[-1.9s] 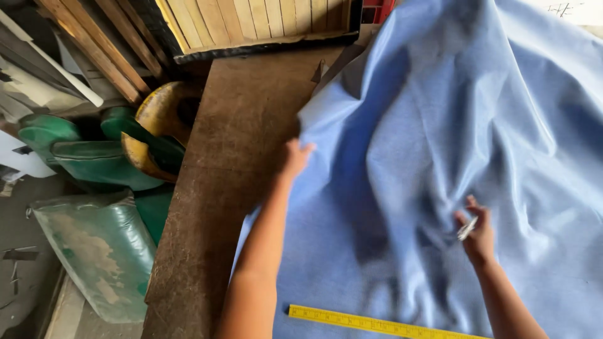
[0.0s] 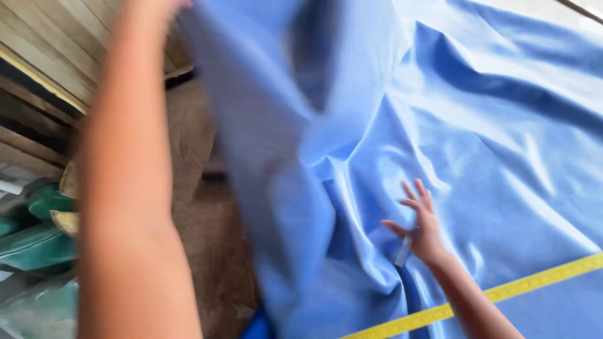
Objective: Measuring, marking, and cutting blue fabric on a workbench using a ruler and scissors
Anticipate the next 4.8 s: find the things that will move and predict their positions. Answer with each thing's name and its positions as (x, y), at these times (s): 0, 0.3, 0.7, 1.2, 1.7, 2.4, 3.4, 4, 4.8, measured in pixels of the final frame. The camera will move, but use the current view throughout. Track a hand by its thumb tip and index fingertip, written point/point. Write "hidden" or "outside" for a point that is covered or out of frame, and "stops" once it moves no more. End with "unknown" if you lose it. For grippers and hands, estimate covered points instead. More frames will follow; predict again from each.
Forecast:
large blue fabric sheet: hidden (340, 154) (364, 171) (384, 195) (392, 190) (392, 190) (387, 194) (369, 180) (369, 180)
dark marking pen: (404, 250) (332, 190) (349, 190) (409, 242) (540, 312) outside hidden (322, 268) (320, 275)
right hand: (388, 220)/(405, 204) (323, 194)/(323, 160) (344, 181)/(348, 157) (397, 240)/(406, 213) (535, 295)/(570, 288) outside (343, 234)/(345, 221) (303, 271)/(314, 280) (300, 272)/(307, 280)

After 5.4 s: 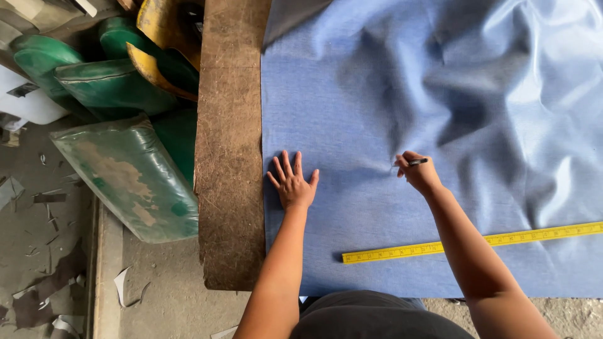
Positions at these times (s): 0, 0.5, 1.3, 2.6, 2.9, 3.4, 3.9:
long yellow ruler: (499, 239) (499, 239) (344, 152) (305, 170) (304, 165) (305, 171) (314, 175)
dark marking pen: (413, 162) (501, 208) (351, 250) (285, 149) (263, 203) (261, 198) (280, 80)
left hand: (317, 171)/(298, 153) (363, 206)/(355, 190) (319, 304)/(314, 300) (279, 285)/(277, 290) (277, 287)/(277, 291) (277, 290)/(277, 295) (281, 298)/(281, 303)
right hand: (400, 155)/(400, 166) (476, 204)/(480, 191) (340, 254)/(328, 245) (273, 151)/(269, 142) (257, 210)/(264, 211) (256, 208)/(265, 209) (272, 87)/(277, 91)

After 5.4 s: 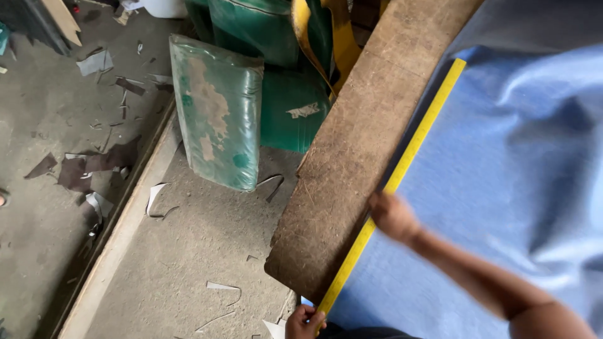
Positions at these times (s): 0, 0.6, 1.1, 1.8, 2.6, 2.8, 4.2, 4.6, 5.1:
long yellow ruler: (386, 196) (383, 256) (415, 228) (421, 212) (404, 222) (400, 224) outside outside outside
dark marking pen: hidden (424, 242) (444, 295) (515, 275) (511, 91) (518, 96) outside outside outside
left hand: (323, 311)/(320, 315) outside (368, 316)/(357, 306) (363, 316)/(355, 317) unknown
right hand: (377, 203)/(378, 209) (406, 252)/(411, 236) (427, 311)/(433, 291) (508, 271)/(509, 256) (503, 81)/(501, 94) (507, 89)/(510, 94) outside outside outside

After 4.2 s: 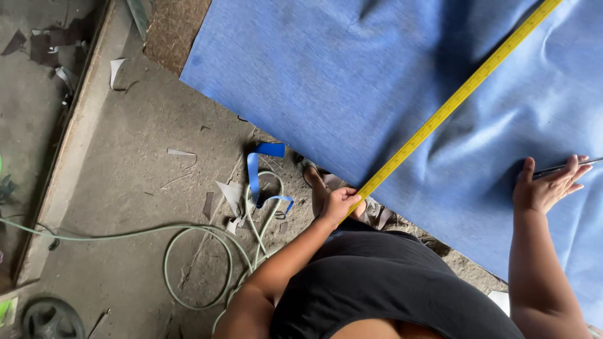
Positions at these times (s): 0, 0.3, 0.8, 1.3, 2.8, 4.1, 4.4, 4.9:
long yellow ruler: (452, 104) (453, 100) (468, 74) (444, 93) hidden (359, 131) (356, 140) (357, 142)
dark marking pen: (563, 167) (565, 172) (593, 85) outside hidden (448, 211) (427, 213) (430, 197)
left hand: (361, 196)/(360, 192) (362, 193)/(359, 192) (363, 189)/(356, 191) (356, 193)/(352, 194) (234, 50)/(228, 33) (233, 57)/(200, 33) (230, 54)/(196, 31) (229, 54)/(195, 31)
right hand: (529, 158)/(576, 154) (526, 161)/(574, 160) (576, 74)/(600, 66) outside (426, 132)/(425, 118) (447, 186)/(444, 189) (416, 193)/(420, 190) (419, 187)/(415, 189)

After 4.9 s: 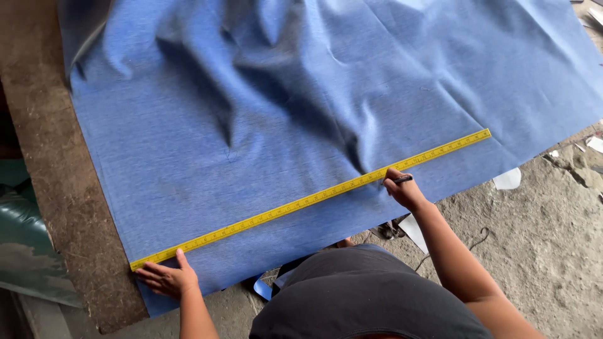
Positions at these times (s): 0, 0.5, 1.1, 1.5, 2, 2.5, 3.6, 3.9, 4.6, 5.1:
large blue fabric sheet: (306, 99) (306, 99) (306, 99) (306, 99) (306, 99) (306, 99) (299, 64) (309, 74) (315, 90) (315, 90)
long yellow ruler: (318, 196) (332, 175) (263, 86) (259, 82) (279, 83) (276, 85) (277, 89) (276, 94) (282, 93) (347, 133)
dark marking pen: (399, 180) (389, 180) (346, 74) (339, 73) (367, 68) (355, 62) (323, 87) (323, 91) (323, 93) (379, 219)
left hand: (178, 247)/(139, 262) (187, 216)/(149, 228) (151, 125)/(116, 136) (142, 125)/(110, 136) (144, 127)/(111, 136) (142, 125)/(112, 136) (90, 75)/(60, 82) (99, 74)/(79, 78) (121, 44)/(99, 36) (345, 118)/(335, 83)
right hand: (386, 182)/(386, 185) (380, 172)/(384, 160) (332, 78)/(340, 64) (332, 77)/(332, 61) (349, 67)/(351, 60) (340, 62)/(340, 62) (310, 87)/(318, 71) (310, 91)/(318, 76) (311, 94)/(319, 82) (374, 208)/(383, 198)

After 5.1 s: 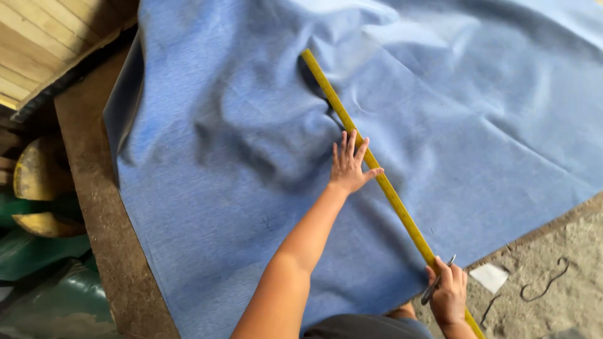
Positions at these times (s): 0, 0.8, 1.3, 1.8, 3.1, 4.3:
long yellow ruler: (386, 186) (380, 172) (383, 179) (384, 179) (388, 173) (384, 166)
dark marking pen: (437, 281) (468, 307) (471, 318) (474, 324) (395, 112) (480, 275)
left hand: (382, 171)/(367, 137) (387, 178)/(366, 141) (387, 185)/(370, 146) (383, 173)/(372, 148) (393, 180)/(373, 144) (359, 184)/(332, 162)
right hand: (429, 267)/(438, 256) (449, 290)/(456, 285) (452, 298)/(459, 292) (457, 303)/(460, 297) (377, 105)/(377, 103) (459, 277)/(471, 269)

